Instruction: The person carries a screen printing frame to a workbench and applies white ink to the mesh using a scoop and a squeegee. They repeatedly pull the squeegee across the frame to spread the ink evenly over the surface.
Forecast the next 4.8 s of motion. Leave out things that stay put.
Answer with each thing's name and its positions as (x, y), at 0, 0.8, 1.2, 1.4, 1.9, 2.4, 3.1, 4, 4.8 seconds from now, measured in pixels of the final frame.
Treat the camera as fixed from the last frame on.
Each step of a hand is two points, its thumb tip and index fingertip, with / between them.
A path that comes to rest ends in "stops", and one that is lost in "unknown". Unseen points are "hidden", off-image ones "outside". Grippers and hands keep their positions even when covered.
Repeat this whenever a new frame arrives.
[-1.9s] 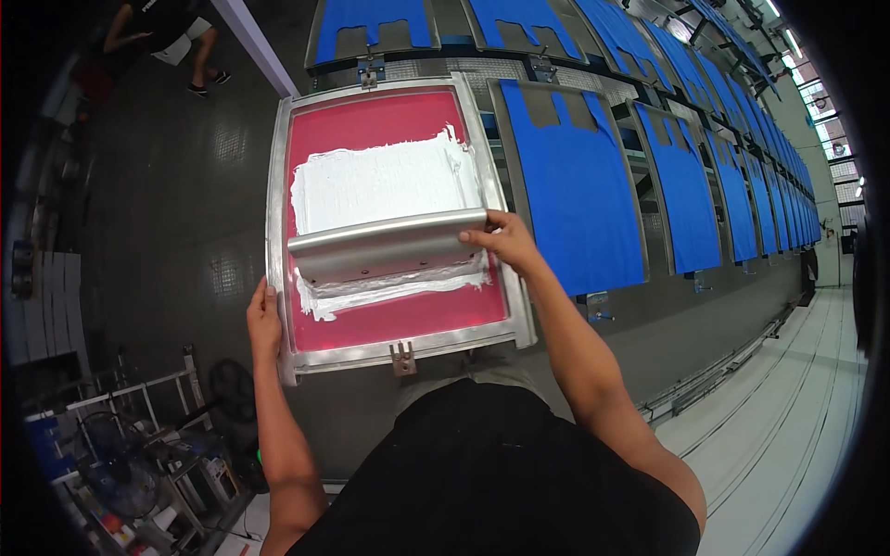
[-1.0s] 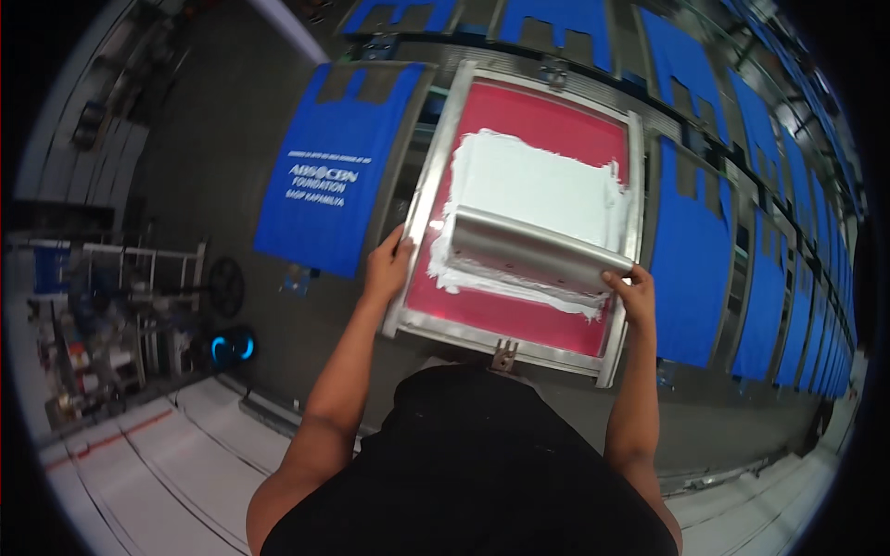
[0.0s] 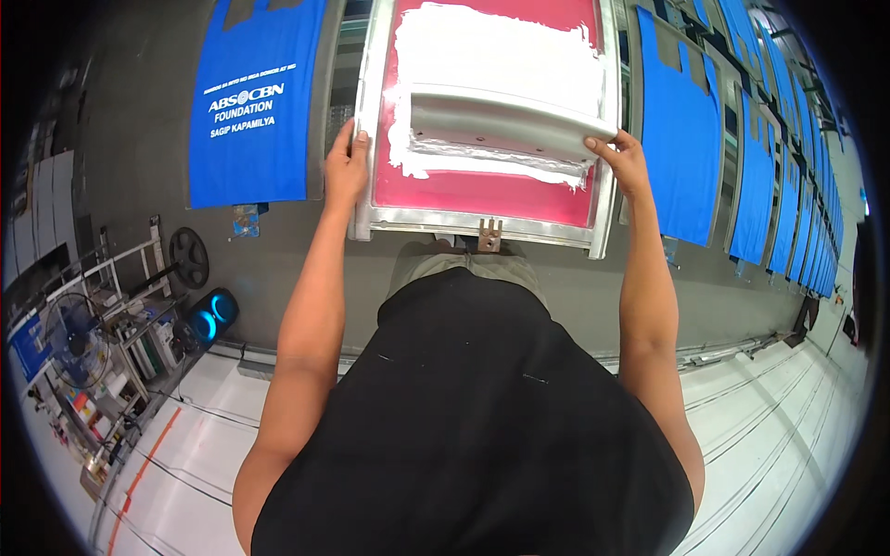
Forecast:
metal-handled squeegee: (508, 122) (505, 133) (498, 164) (505, 173) (498, 90) (502, 183) (501, 151) (512, 60) (500, 173)
left hand: (364, 133)/(354, 122) (363, 138)/(353, 126) (410, 150)/(397, 113) (428, 178)/(440, 152) (428, 97)/(438, 73) (434, 195)/(438, 179) (423, 152)/(433, 142) (450, 52)/(448, 43) (420, 176)/(433, 161)
right hand: (588, 141)/(591, 134) (585, 150)/(588, 142) (592, 191)/(589, 167) (585, 199)/(573, 179) (565, 115)/(557, 99) (574, 210)/(563, 188) (578, 178)/(561, 159) (580, 81)/(568, 66) (575, 197)/(559, 178)

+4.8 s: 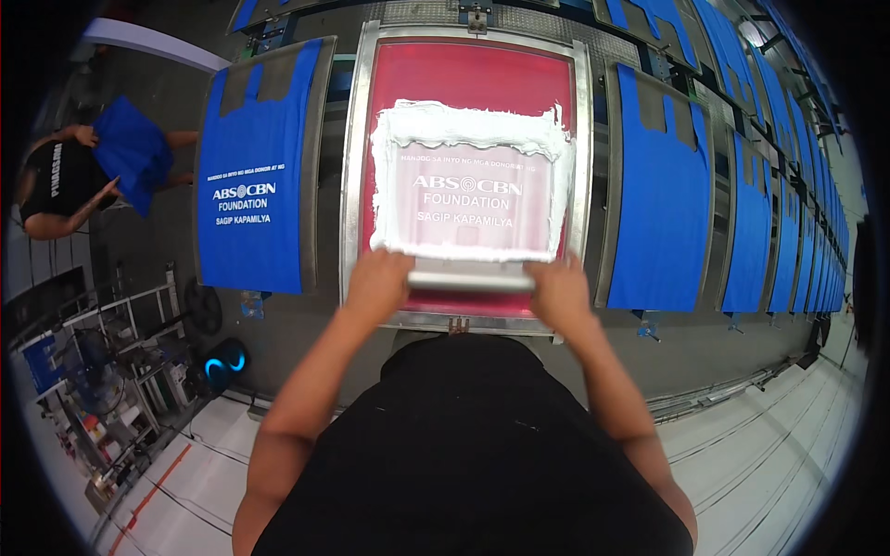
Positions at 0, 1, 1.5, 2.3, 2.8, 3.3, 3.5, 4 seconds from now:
aluminum screen printing frame with red mesh: (469, 178) (469, 178) (465, 176) (471, 185) (478, 180) (516, 189) (620, 207) (670, 222)
metal-handled squeegee: (470, 275) (476, 135) (465, 112) (473, 294) (470, 237) (511, 248) (623, 255) (675, 255)
left hand: (396, 280)/(407, 266) (418, 142)/(408, 127) (462, 338)/(465, 348) (472, 337)/(469, 358) (412, 296)/(402, 298) (359, 269)/(352, 253) (488, 262)/(472, 245) (587, 271)/(569, 257)
right hand: (545, 292)/(530, 273) (554, 149)/(536, 127) (538, 126)/(521, 102) (510, 307)/(498, 292) (543, 257)/(552, 235) (592, 257)/(594, 239) (681, 278)/(681, 262) (715, 268)/(711, 255)

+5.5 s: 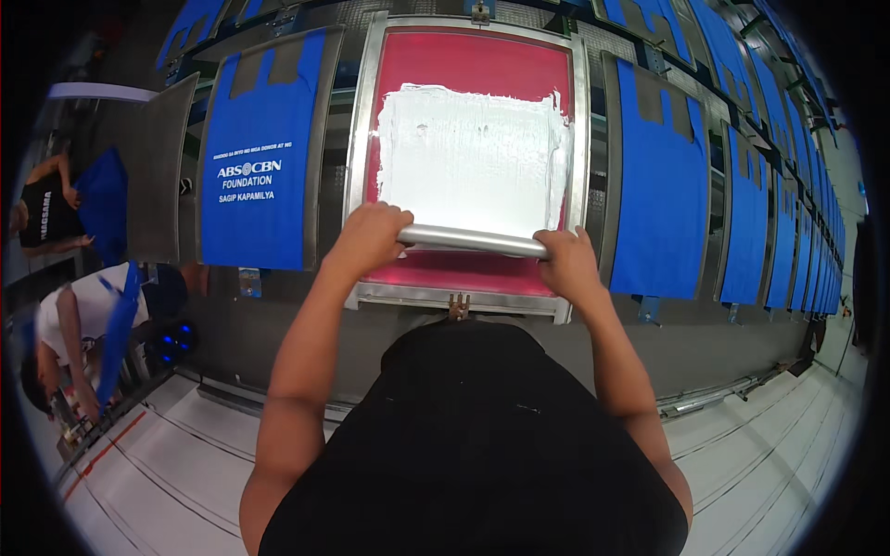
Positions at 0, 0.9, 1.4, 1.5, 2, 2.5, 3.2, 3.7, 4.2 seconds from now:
metal-handled squeegee: (471, 242) (471, 260) (477, 132) (472, 141) (477, 126) (479, 135) (476, 175) (478, 121) (468, 102)
left hand: (400, 243)/(404, 226) (406, 271)/(410, 253) (419, 134)/(414, 120) (411, 143)/(404, 128) (416, 135)/(414, 121) (418, 135)/(417, 123) (410, 174)/(412, 160) (421, 129)/(415, 110) (458, 318)/(457, 331)
right hand: (551, 258)/(542, 239) (547, 277)/(535, 258) (549, 146)/(538, 130) (549, 155)/(536, 137) (548, 141)/(535, 127) (548, 154)/(538, 138) (552, 194)/(541, 180) (551, 141)/(537, 123) (546, 111)/(528, 93)

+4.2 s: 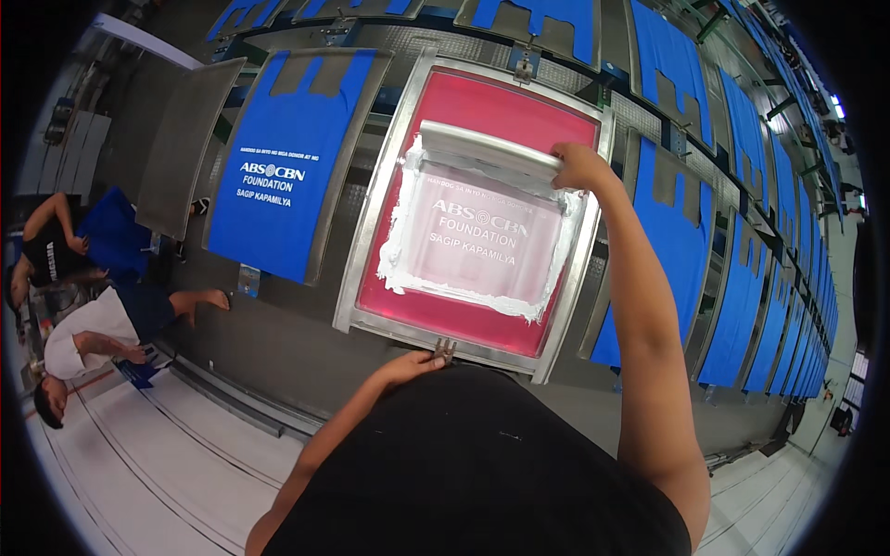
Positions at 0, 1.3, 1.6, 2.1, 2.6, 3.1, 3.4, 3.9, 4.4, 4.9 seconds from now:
aluminum screen printing frame with red mesh: (480, 213) (487, 214) (482, 212) (620, 285) (620, 276) (487, 224) (484, 218) (484, 221) (486, 211) (486, 211)
metal-handled squeegee: (495, 156) (476, 277) (480, 254) (635, 343) (621, 320) (485, 265) (483, 248) (481, 253) (476, 280) (496, 201)
left hand: (444, 360)/(440, 371) (439, 348)/(421, 352) (358, 244)/(352, 232) (513, 307)/(503, 280) (512, 302)/(502, 282) (350, 255)/(350, 243) (353, 238)/(352, 227) (358, 239)/(357, 231) (370, 254)/(356, 227) (431, 189)/(441, 171)
right hand: (566, 178)/(554, 157) (541, 304)/(551, 287) (547, 274)/(552, 262) (683, 386)/(689, 372) (674, 350)/(678, 337) (557, 289)/(563, 277) (553, 275)/(562, 263) (550, 275)/(557, 264) (548, 302)/(556, 284) (567, 236)/(563, 219)

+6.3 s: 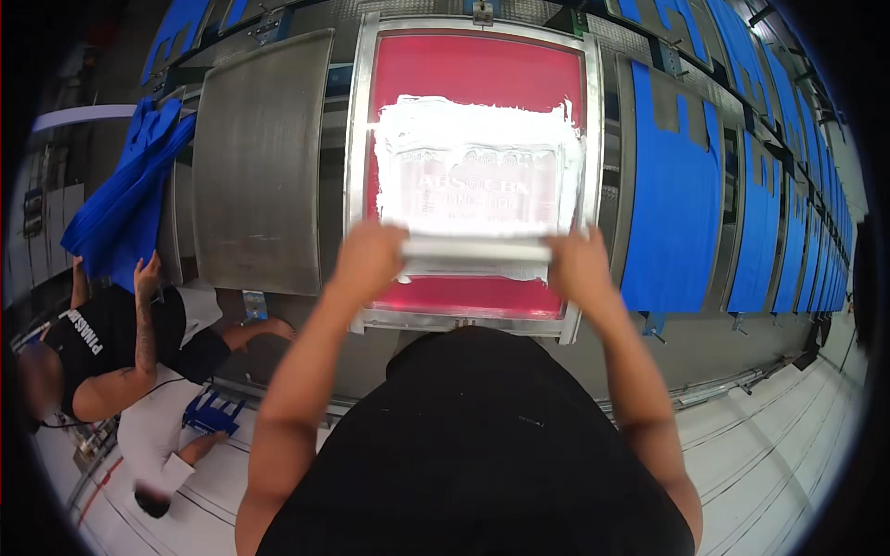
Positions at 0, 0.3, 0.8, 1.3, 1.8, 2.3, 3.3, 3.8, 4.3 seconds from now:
aluminum screen printing frame with red mesh: (476, 172) (476, 172) (476, 172) (476, 172) (476, 172) (475, 171) (463, 170) (477, 174) (639, 223)
metal-handled squeegee: (476, 253) (479, 160) (479, 224) (477, 282) (474, 109) (462, 102) (472, 259) (490, 205) (644, 274)
left hand: (400, 240)/(404, 228) (410, 161)/(410, 150) (408, 226)/(412, 217) (406, 279)/(413, 269) (408, 117)/(381, 94) (474, 344)/(472, 355) (471, 318)/(460, 337) (367, 248)/(350, 234) (539, 305)/(519, 284)
right hand: (561, 249)/(545, 232) (556, 178)/(547, 161) (553, 240)/(543, 224) (549, 291)/(541, 276) (576, 127)/(554, 104) (533, 109)/(513, 83) (553, 277)/(556, 254) (562, 218)/(565, 205) (700, 298)/(701, 286)

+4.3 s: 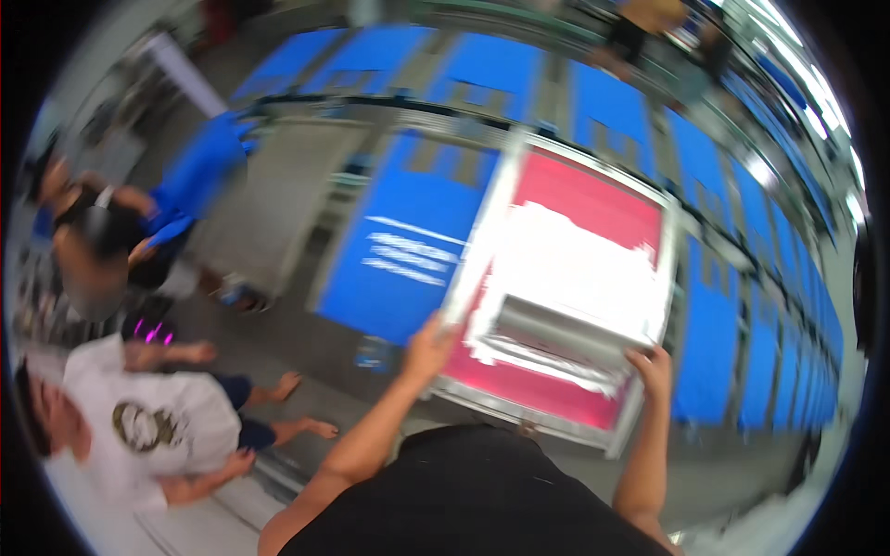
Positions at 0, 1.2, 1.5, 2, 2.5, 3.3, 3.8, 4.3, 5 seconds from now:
aluminum screen printing frame with red mesh: (567, 289) (599, 328) (601, 322) (605, 328) stops
metal-handled squeegee: (570, 335) (600, 354) (601, 359) (615, 396) (615, 357) (624, 314) (614, 361) (611, 400) (623, 323)
left hand: (456, 330)/(445, 316) (499, 350)/(486, 339) (517, 367)/(493, 348) (572, 393)/(577, 385) (568, 360)/(583, 340) (585, 305)/(584, 296) (569, 356)/(575, 348) (565, 393)/(572, 389) (582, 313)/(584, 304)
right hand: (629, 356)/(632, 349) (651, 367)/(652, 358) (653, 370)/(657, 350) (654, 410)/(651, 397) (652, 380)/(650, 364) (661, 332)/(655, 318) (653, 378)/(647, 364) (649, 416)/(644, 400) (658, 346)/(654, 328)

